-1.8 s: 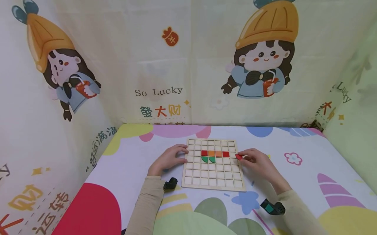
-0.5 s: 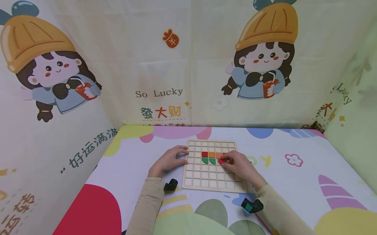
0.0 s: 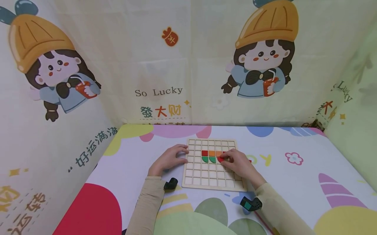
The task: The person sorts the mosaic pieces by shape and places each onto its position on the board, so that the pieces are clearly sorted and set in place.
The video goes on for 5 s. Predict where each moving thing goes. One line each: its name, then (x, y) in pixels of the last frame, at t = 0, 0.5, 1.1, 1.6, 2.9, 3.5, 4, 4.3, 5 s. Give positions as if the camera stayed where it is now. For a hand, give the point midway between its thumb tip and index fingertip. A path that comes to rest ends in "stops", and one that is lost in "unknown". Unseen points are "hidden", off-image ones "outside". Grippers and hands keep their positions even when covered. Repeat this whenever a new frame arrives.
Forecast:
right hand: (221, 162) (221, 161) (221, 162) (221, 162) (256, 157) (255, 162) (249, 164) stops

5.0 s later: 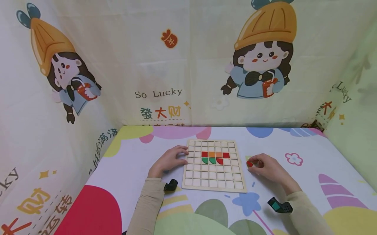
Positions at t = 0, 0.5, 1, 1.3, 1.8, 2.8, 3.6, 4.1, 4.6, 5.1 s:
red quarter-circle mosaic piece: (250, 164) (249, 163) (248, 163) (248, 162) (246, 160) (234, 158) (227, 161) stops
right hand: (250, 167) (251, 166) (250, 165) (250, 165) (249, 162) (236, 160) (229, 163) stops

